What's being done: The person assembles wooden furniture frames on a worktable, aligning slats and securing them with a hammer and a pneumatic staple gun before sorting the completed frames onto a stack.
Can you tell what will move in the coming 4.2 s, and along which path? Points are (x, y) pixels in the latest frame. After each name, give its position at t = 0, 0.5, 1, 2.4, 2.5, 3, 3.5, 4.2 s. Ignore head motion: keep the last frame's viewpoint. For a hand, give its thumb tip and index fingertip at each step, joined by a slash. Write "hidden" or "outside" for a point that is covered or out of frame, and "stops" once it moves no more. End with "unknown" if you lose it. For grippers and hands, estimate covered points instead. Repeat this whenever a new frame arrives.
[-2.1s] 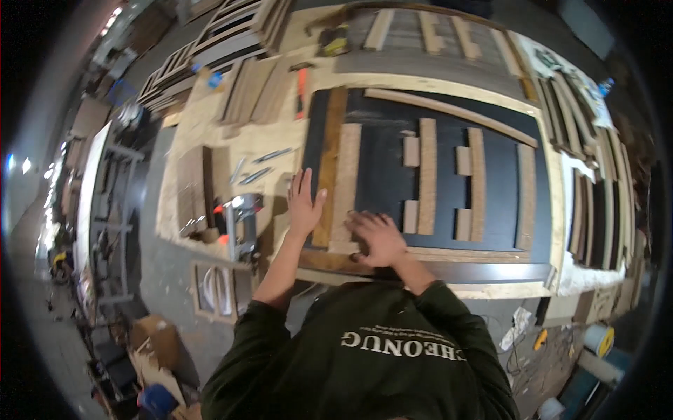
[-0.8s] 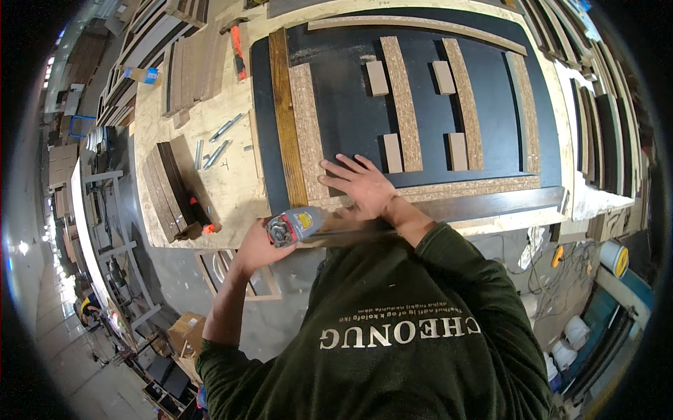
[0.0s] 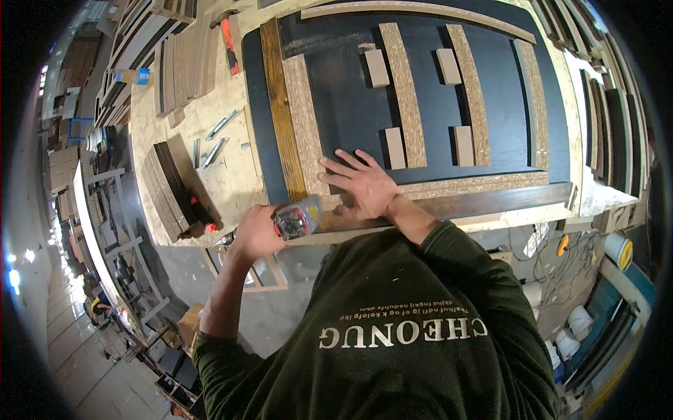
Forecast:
gray pneumatic staple gun: (296, 220) (301, 215) (295, 216) (287, 219) (288, 218) (272, 218) (260, 214) (349, 205)
particleboard slat: (406, 93) (406, 93) (406, 93) (406, 93) (406, 93) (406, 93) (407, 93) (406, 112)
left hand: (289, 231)/(288, 210) (292, 228)/(292, 211) (289, 232)/(283, 208) (286, 231)/(281, 211) (286, 231)/(280, 209) (274, 233)/(265, 219) (261, 231)/(244, 211) (335, 221)/(329, 200)

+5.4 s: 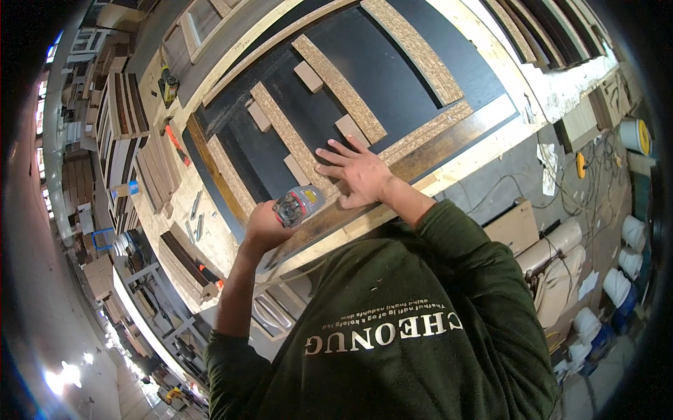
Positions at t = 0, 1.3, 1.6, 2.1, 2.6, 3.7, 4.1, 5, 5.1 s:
gray pneumatic staple gun: (298, 206) (290, 230) (293, 231) (343, 173) (351, 173) (356, 173) (365, 166) (352, 188) (352, 188)
left hand: (299, 222)/(294, 210) (298, 239)/(289, 234) (300, 243)/(288, 232) (347, 194)/(336, 182) (359, 191)/(336, 185) (363, 196)/(340, 179) (376, 185)/(353, 170) (360, 204)/(343, 191) (360, 202)/(343, 191)
right hand: (343, 198)/(321, 165) (386, 168)/(378, 128) (393, 162)/(376, 125) (402, 161)/(372, 125) (400, 163)/(371, 127) unknown

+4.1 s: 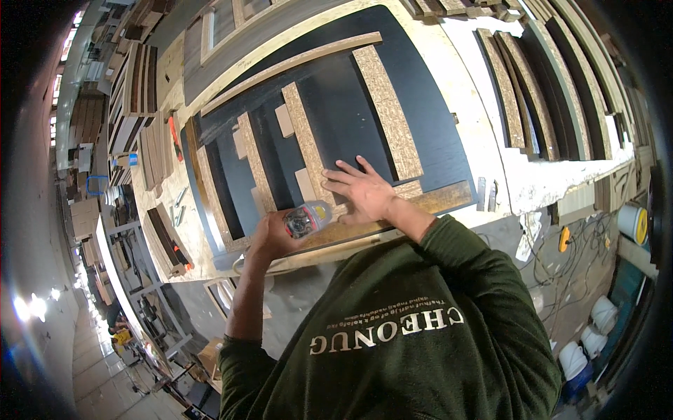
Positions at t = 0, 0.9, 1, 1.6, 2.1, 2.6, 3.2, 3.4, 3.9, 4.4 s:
gray pneumatic staple gun: (307, 219) (294, 234) (294, 234) (292, 234) (290, 234) (294, 233) (277, 196) (280, 185) stops
wide particleboard slat: (390, 109) (382, 107) (383, 108) (383, 116) (383, 116) (375, 109) (377, 112) (375, 120) stops
left hand: (313, 238)/(299, 218) (298, 247)/(288, 233) (299, 246)/(288, 233) (295, 245)/(283, 232) (291, 244)/(279, 231) (296, 245)/(285, 233) (283, 212)/(266, 193) (294, 201)/(276, 183) (398, 138)/(372, 103) (398, 139)/(374, 104)
right hand: (346, 220)/(329, 182) (393, 177)/(397, 158) (395, 177)/(398, 159) (417, 189)/(424, 178) (415, 189)/(422, 175) (388, 172)/(393, 132) (389, 171)/(398, 135) (402, 188)/(412, 156) (416, 191)/(418, 178) (416, 193)/(419, 184)

